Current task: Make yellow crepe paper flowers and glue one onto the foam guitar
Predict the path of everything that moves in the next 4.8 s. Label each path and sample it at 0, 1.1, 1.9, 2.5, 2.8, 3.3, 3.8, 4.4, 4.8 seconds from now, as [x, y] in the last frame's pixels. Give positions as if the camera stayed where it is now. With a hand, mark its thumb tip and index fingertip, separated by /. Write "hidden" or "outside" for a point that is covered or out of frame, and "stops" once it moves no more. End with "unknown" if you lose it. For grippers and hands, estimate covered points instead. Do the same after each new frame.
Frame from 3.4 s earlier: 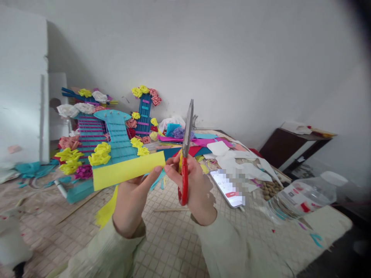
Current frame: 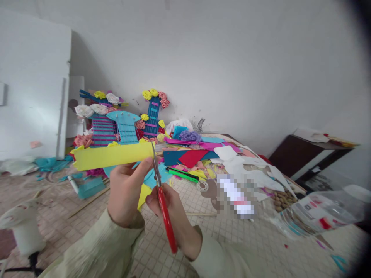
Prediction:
right hand: [145, 195]/[154, 199] [140, 206]/[151, 205] [140, 200]/[151, 205] [140, 200]/[150, 204] [139, 199]/[151, 205] stops

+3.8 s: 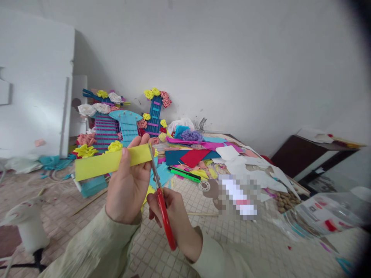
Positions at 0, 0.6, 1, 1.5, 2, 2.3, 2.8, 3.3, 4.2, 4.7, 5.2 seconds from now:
scissors with red and yellow handles: [160, 193] [160, 193] [161, 192] [161, 192] [161, 192] [161, 192] [161, 191] [160, 194] [198, 182] [182, 216] [184, 227]
folded yellow crepe paper strip: [114, 162] [114, 161] [115, 162] [115, 162] [115, 162] [115, 162] [116, 161] [117, 159] [138, 164] [110, 177] [99, 222]
left hand: [126, 146]/[142, 138] [127, 147]/[141, 137] [127, 147]/[141, 136] [127, 148]/[142, 137] [127, 147]/[141, 137] [127, 147]/[142, 137] [128, 147]/[141, 138] [126, 148]/[132, 140] [148, 159]/[156, 154] [132, 164]/[145, 159] [121, 211]/[136, 207]
right hand: [144, 195]/[153, 205] [142, 198]/[154, 206] [143, 197]/[155, 205] [144, 197]/[156, 206] [144, 198]/[156, 205] [147, 194]/[156, 205] [148, 193]/[157, 205] [151, 192]/[156, 214] [192, 177]/[187, 187] [187, 225]/[189, 216] unknown

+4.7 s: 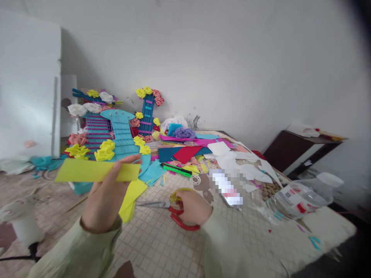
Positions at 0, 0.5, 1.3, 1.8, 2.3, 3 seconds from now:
scissors with red and yellow handles: [170, 207] [171, 216] [174, 235] stops
folded yellow crepe paper strip: [99, 171] [91, 214] [99, 216] [108, 217] [127, 211] [140, 210]
left hand: [120, 160]/[133, 155] [112, 204]/[127, 200] [116, 208]/[130, 205] [124, 204]/[139, 197] [123, 205]/[136, 201] [147, 221]/[145, 236]

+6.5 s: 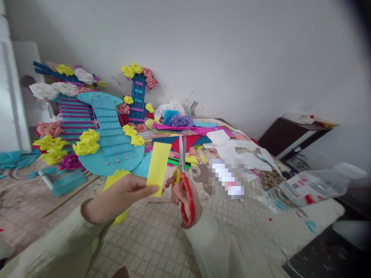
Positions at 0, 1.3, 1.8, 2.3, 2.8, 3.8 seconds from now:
scissors with red and yellow handles: [183, 176] [194, 174] [195, 170] [190, 177] [188, 177] [191, 175]
folded yellow crepe paper strip: hidden [174, 185] [157, 175] [143, 187] [143, 192] [145, 201]
right hand: [173, 184]/[173, 181] [177, 182]/[179, 181] [178, 187]/[183, 179] [171, 193]/[178, 183] [172, 191]/[179, 181] [176, 187]/[182, 180]

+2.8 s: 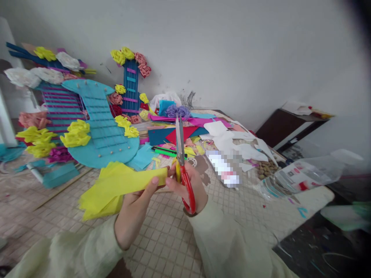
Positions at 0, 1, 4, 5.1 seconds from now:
scissors with red and yellow handles: [183, 167] [185, 164] [156, 192] [158, 191]
folded yellow crepe paper strip: [134, 182] [137, 192] [99, 170] [103, 166]
left hand: [159, 178]/[166, 171] [170, 188]/[170, 183] [122, 148]/[138, 142] [120, 150]/[135, 138]
right hand: [166, 181]/[173, 171] [169, 177]/[176, 170] [144, 206]/[156, 203] [142, 204]/[157, 201]

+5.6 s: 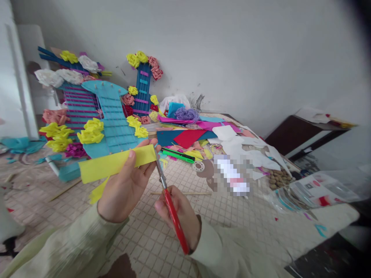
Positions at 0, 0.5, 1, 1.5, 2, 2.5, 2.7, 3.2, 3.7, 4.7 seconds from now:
scissors with red and yellow handles: [166, 192] [166, 192] [165, 192] [165, 192] [165, 192] [166, 192] [166, 192] [167, 192] [167, 192] [176, 179]
folded yellow crepe paper strip: [118, 164] [118, 164] [117, 164] [117, 164] [118, 164] [119, 164] [119, 164] [121, 165] [121, 165] [132, 163]
left hand: [135, 149]/[148, 138] [135, 148]/[148, 137] [133, 150]/[147, 138] [135, 148]/[147, 138] [135, 150]/[147, 139] [136, 150]/[148, 138] [135, 150]/[148, 138] [137, 151]/[149, 139] [138, 150]/[149, 139] [142, 155]/[152, 147]
right hand: [152, 201]/[165, 203] [151, 201]/[165, 203] [152, 199]/[164, 203] [150, 201]/[164, 204] [153, 201]/[163, 205] [153, 199]/[162, 203] [153, 197]/[162, 203] [153, 199]/[163, 204] [153, 196]/[163, 204] [168, 173]/[170, 187]

